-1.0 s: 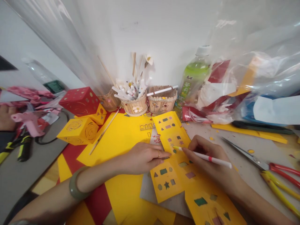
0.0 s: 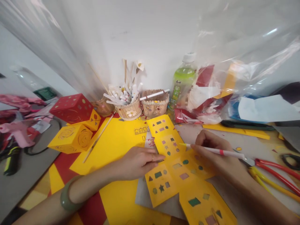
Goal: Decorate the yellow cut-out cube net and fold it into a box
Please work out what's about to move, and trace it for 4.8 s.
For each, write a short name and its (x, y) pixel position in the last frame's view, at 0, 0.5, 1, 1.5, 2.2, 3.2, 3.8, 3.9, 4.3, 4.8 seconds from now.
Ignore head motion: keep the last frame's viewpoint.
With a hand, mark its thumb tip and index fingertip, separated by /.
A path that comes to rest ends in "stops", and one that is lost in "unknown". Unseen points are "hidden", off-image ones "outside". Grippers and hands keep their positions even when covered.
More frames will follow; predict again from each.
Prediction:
white marker with red band and yellow tip: (214, 151) (209, 154) (208, 154) (208, 154) (209, 153) (207, 154) (208, 153) (208, 155) (228, 143) (204, 131)
left hand: (157, 164)/(167, 160) (158, 164)/(168, 160) (159, 163)/(168, 160) (159, 164)/(168, 160) (158, 163)/(167, 160) (158, 163)/(167, 159) (158, 163)/(166, 159) (157, 163)/(167, 159) (157, 164)/(166, 159) (152, 149)/(160, 144)
right hand: (192, 144)/(201, 151) (190, 147)/(200, 156) (190, 148)/(201, 156) (189, 147)/(200, 155) (191, 147)/(202, 155) (190, 147)/(200, 156) (190, 148)/(201, 156) (190, 148)/(201, 156) (199, 133)/(212, 143) (185, 126)/(192, 131)

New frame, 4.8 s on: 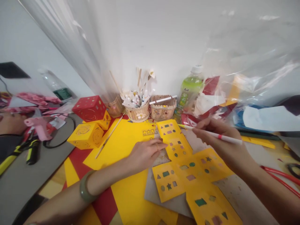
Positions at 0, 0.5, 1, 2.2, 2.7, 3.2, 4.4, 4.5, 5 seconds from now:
yellow cut-out cube net: (188, 171) (203, 179) (220, 180) (220, 195) stops
white marker with red band and yellow tip: (212, 134) (221, 143) (259, 150) (226, 155) (225, 156) (225, 156) (226, 156) (228, 156) (220, 152)
left hand: (161, 150)/(167, 146) (169, 157)/(176, 149) (184, 157)/(183, 152) (190, 162)/(190, 158) stops
right hand: (194, 129)/(200, 134) (202, 136)/(207, 142) (233, 141)/(240, 149) (210, 150)/(215, 155) (210, 150)/(215, 156) (209, 150)/(215, 156) (211, 150)/(217, 156) (211, 148)/(217, 155) (204, 145)/(207, 151)

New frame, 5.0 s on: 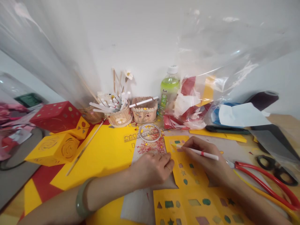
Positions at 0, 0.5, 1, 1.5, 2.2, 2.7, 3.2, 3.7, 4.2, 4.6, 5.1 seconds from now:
yellow cut-out cube net: (197, 197) (197, 197) (197, 197) (197, 197) (198, 198) (192, 192) (167, 162) stops
white marker with red band and yellow tip: (197, 152) (197, 151) (196, 151) (197, 151) (222, 145) (235, 147) (236, 151) (212, 151) (186, 162) (156, 167) (157, 167)
left hand: (169, 164)/(171, 161) (170, 165)/(171, 161) (170, 165)/(172, 161) (171, 165)/(172, 161) (170, 164)/(171, 162) (165, 159)/(167, 157) (141, 133)/(147, 126) (134, 172)/(140, 157) (135, 173)/(135, 162) (136, 164)/(135, 161) (136, 165)/(135, 162)
right hand: (183, 147)/(186, 152) (184, 147)/(186, 151) (183, 147)/(185, 152) (184, 147)/(187, 153) (202, 137)/(206, 143) (212, 134)/(217, 143) (212, 138)/(216, 145) (195, 148)/(192, 148) (170, 161)/(173, 166) (145, 165)/(151, 173) (146, 165)/(152, 173)

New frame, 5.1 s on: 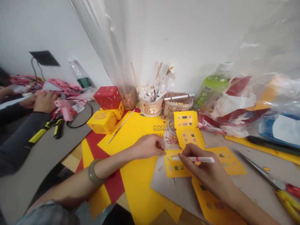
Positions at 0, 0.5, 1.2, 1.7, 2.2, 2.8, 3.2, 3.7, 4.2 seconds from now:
white marker with red band and yellow tip: (192, 159) (192, 159) (192, 159) (193, 159) (193, 161) (192, 161) (220, 163) (216, 176) (216, 175)
right hand: (180, 154)/(186, 163) (180, 154)/(186, 164) (181, 154)/(185, 163) (181, 154)/(186, 164) (181, 155)/(186, 165) (180, 156)/(185, 166) (200, 156)/(207, 167) (200, 167)/(205, 179) (199, 167)/(204, 179)

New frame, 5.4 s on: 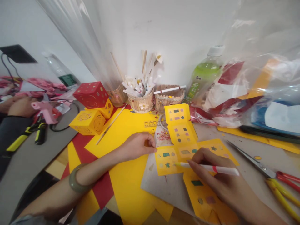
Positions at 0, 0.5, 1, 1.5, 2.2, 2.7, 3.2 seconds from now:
yellow cut-out cube net: (189, 157) (189, 157) (189, 157) (189, 157) (190, 158) (192, 158) (194, 160)
white marker with red band and yellow tip: (208, 167) (208, 167) (207, 168) (228, 164) (288, 163) outside outside
left hand: (156, 150)/(154, 148) (156, 149)/(153, 148) (155, 150)/(153, 148) (155, 150)/(153, 149) (157, 141)/(152, 147) (158, 148)/(153, 149) (140, 132)/(143, 125)
right hand: (191, 161)/(197, 174) (191, 159)/(197, 172) (190, 160)/(196, 173) (203, 154)/(209, 166) (259, 150)/(259, 157) (269, 160)/(288, 175) (275, 161)/(277, 168)

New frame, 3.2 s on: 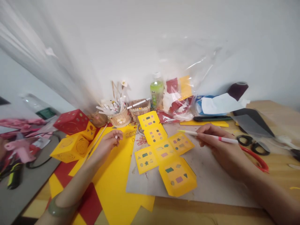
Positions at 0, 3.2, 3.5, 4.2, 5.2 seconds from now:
yellow cut-out cube net: (164, 151) (164, 151) (164, 151) (162, 150) (159, 131)
left hand: (119, 142)/(121, 135) (112, 107)/(106, 95) (124, 118)/(125, 111) (140, 121)/(139, 117) (147, 141)/(155, 134)

